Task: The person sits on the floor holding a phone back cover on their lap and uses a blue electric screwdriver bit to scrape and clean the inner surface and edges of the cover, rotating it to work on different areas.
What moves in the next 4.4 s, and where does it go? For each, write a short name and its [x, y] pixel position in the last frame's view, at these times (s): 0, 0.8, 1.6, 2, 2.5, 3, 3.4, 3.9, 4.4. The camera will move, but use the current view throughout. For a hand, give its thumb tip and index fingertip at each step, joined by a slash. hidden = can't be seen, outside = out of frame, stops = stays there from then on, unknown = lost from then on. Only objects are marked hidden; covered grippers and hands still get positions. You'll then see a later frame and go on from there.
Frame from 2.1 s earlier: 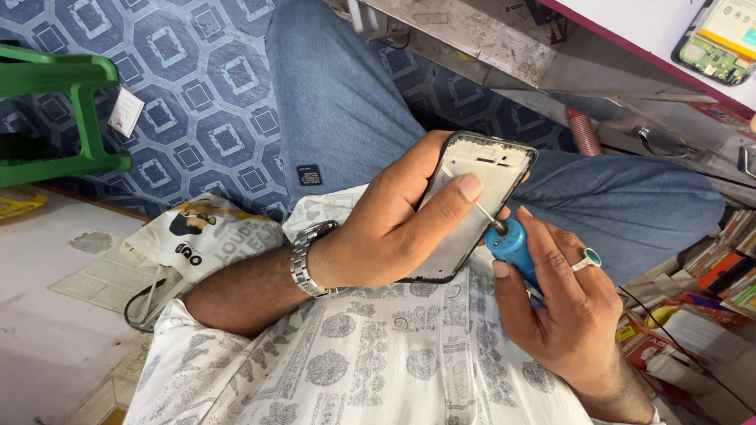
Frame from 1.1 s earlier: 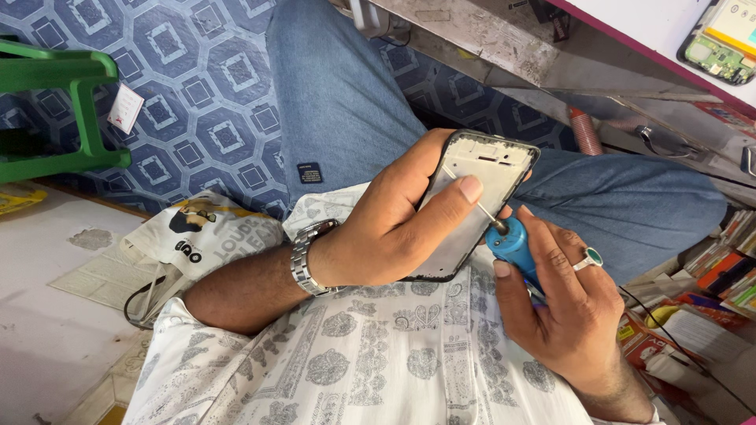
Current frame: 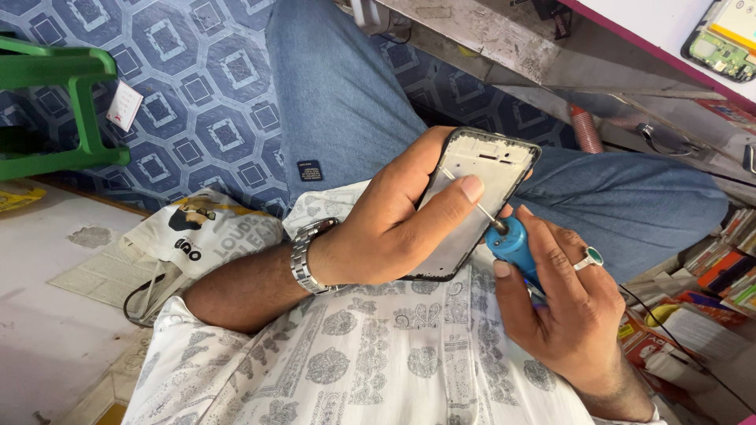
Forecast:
phone cover frame, silver with black rim: [470, 204] [470, 203] [468, 202] [468, 202] [469, 202] [468, 201] [468, 201] [468, 203] [435, 201]
left hand: [474, 189]/[494, 170] [472, 187]/[493, 168] [472, 187]/[490, 168] [474, 188]/[492, 169] [472, 187]/[492, 166] [472, 188]/[492, 166] [470, 189]/[491, 167] [473, 193]/[491, 167] [461, 204]/[443, 79]
right hand: [502, 260]/[522, 209] [504, 260]/[523, 211] [502, 261]/[522, 213] [503, 261]/[521, 212] [503, 263]/[521, 212] [501, 264]/[521, 214] [501, 264]/[520, 215] [502, 263]/[518, 214] [489, 264]/[503, 211]

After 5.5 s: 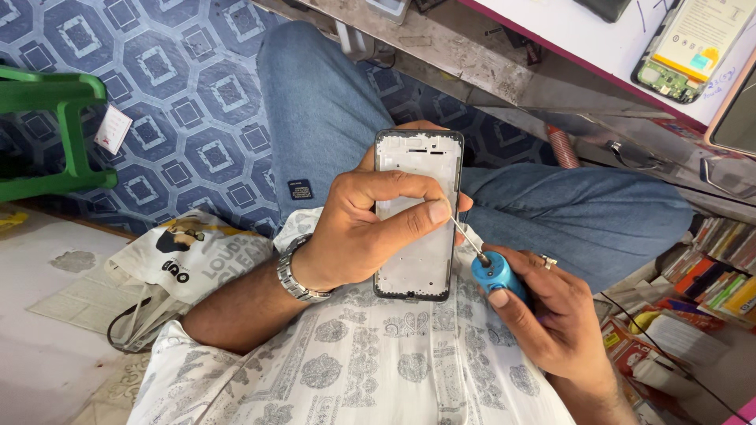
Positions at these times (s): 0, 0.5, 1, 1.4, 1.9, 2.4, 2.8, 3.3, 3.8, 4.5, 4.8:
phone cover frame, silver with black rim: [416, 216] [393, 201] [406, 218] [394, 186] [410, 223] [441, 265] [450, 260] [450, 233] [421, 180] [334, 176] [318, 170]
blue electric screwdriver: [499, 280] [515, 288] [523, 271] [513, 252] [538, 262] [578, 283] [567, 304] [556, 315] [534, 322] [496, 327] [490, 327]
left hand: [448, 215]/[455, 212] [426, 211]/[437, 199] [415, 211]/[397, 81] [361, 124]/[389, 65] [368, 157]/[446, 121] [400, 183]/[490, 170] [396, 170]/[490, 147] [378, 143]/[477, 103] [268, 110]/[406, 36] [125, 123]/[316, 45] [156, 110]/[347, 47]
right hand: [494, 293]/[487, 254] [519, 294]/[506, 257] [532, 272]/[523, 231] [499, 255]/[513, 215] [555, 273]/[542, 229] [563, 296]/[596, 241] [554, 315]/[577, 263] [541, 333]/[560, 281] [520, 344]/[532, 283] [488, 343]/[492, 287] [486, 343]/[486, 286]

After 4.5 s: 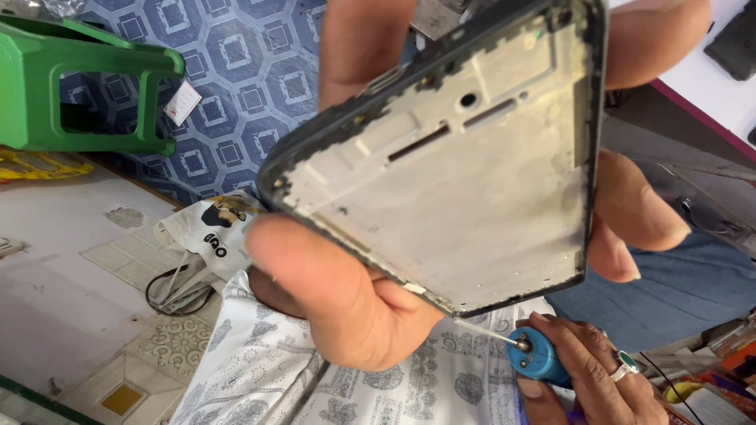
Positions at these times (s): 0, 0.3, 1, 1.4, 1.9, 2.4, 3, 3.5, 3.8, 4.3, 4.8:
phone cover frame, silver with black rim: [467, 177] [449, 169] [402, 126] [415, 127] [472, 150] [462, 157] [456, 155] [462, 150] [479, 114] [499, 126] [499, 150]
blue electric screwdriver: [539, 357] [534, 355] [526, 313] [529, 302] [516, 325] [510, 330] [513, 332] [514, 329] [519, 312] [521, 305] [517, 324]
left hand: [315, 99]/[470, 59] [337, 92]/[495, 65] [284, 106]/[425, 88] [287, 96]/[440, 85] [339, 116]/[495, 53] [326, 142]/[525, 95] [295, 155]/[489, 110] [311, 149]/[509, 96] [406, 72]/[517, 64] [470, 212]/[494, 93] [474, 258]/[459, 108]
right hand: [526, 371]/[541, 316] [527, 371]/[536, 314] [535, 359]/[531, 256] [548, 311]/[530, 254] [510, 345]/[508, 290] [500, 347]/[511, 292] [504, 348]/[516, 293] [503, 344]/[515, 288] [509, 329]/[516, 273] [507, 319]/[518, 266] [511, 341]/[515, 284]

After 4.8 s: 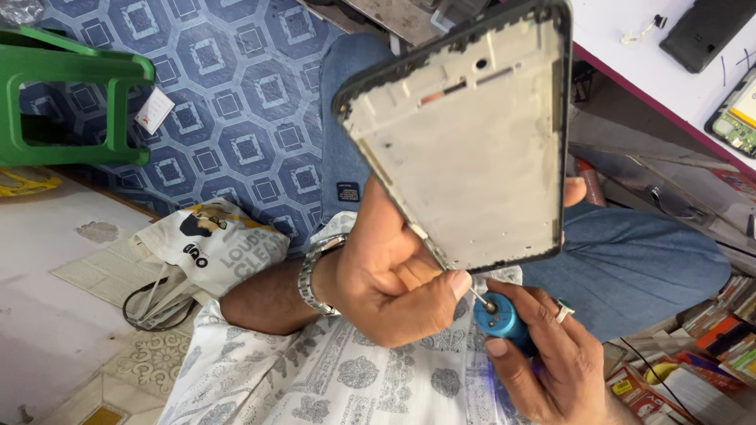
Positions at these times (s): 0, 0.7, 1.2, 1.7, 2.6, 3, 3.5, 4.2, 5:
phone cover frame, silver with black rim: [472, 151] [475, 134] [507, 226] [504, 234] [489, 263] [465, 268] [469, 252] [455, 241] [455, 237]
blue electric screwdriver: [502, 322] [514, 316] [564, 302] [572, 301] [581, 291] [554, 285] [552, 288] [517, 286] [513, 282]
left hand: [454, 261]/[430, 109] [444, 227]/[454, 82] [455, 245]/[501, 182] [466, 244]/[493, 210] [473, 247]/[492, 227] [462, 230]/[492, 190] [458, 214]/[485, 163] [470, 226]/[484, 198] [475, 217]/[489, 194]
right hand: [497, 340]/[499, 282] [509, 333]/[514, 280] [553, 306]/[561, 265] [555, 313]/[578, 265] [565, 298]/[595, 257] [540, 293]/[564, 248] [532, 296]/[560, 253] [499, 291]/[528, 253] [495, 287]/[522, 248]

